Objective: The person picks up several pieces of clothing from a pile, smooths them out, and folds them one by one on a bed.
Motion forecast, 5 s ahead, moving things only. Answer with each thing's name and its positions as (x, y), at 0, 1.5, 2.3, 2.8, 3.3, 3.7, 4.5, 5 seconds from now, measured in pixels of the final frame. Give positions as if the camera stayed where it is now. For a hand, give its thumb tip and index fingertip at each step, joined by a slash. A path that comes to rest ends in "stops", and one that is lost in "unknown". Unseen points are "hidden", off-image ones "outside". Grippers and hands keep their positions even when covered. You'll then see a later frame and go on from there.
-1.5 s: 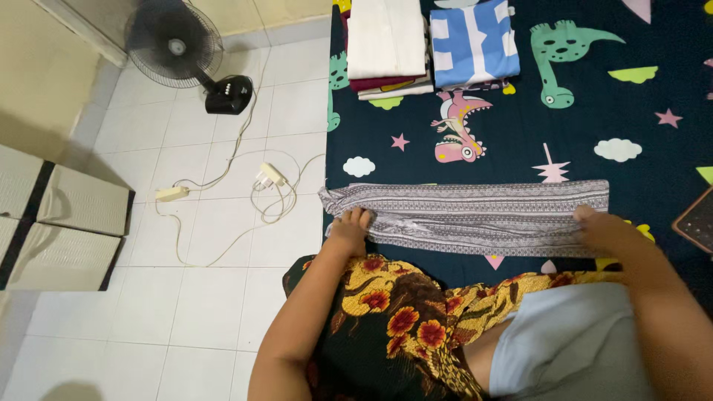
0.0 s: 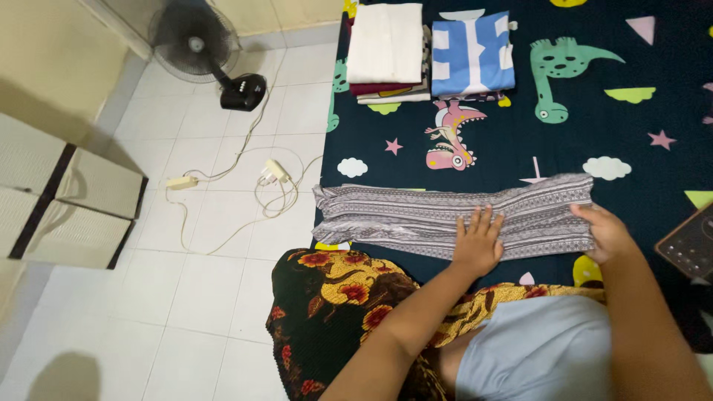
grey patterned garment: (451, 219) (423, 226) (503, 229) (465, 222) (442, 225) (447, 226) (462, 208) (456, 142)
left hand: (502, 241)/(501, 213) (446, 241)/(440, 209) (536, 254)/(532, 220) (427, 199)/(437, 205) (410, 224)/(395, 209) (425, 232)/(409, 204) (400, 213)/(383, 194) (395, 209)/(380, 188)
right hand: (572, 204)/(561, 199) (500, 218)/(518, 207) (574, 207)/(571, 199) (435, 215)/(441, 182) (462, 211)/(475, 188) (477, 214)/(494, 208) (485, 199)/(475, 193) (468, 129)/(465, 123)

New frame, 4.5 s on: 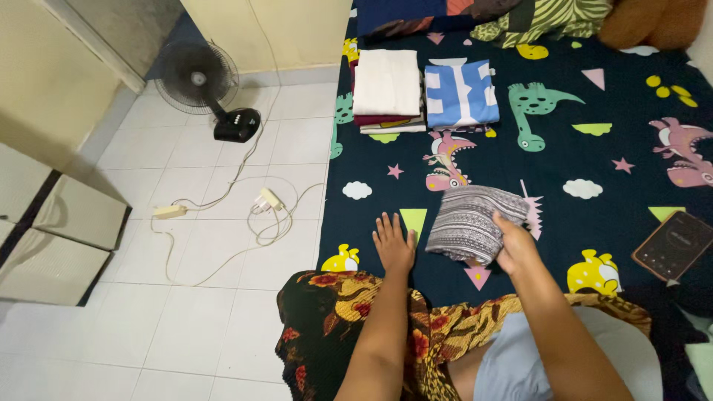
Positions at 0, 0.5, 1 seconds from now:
grey patterned garment: (474, 223) (462, 165) (452, 74)
right hand: (495, 213)/(484, 209) (473, 154)/(469, 149) (461, 77)/(454, 76)

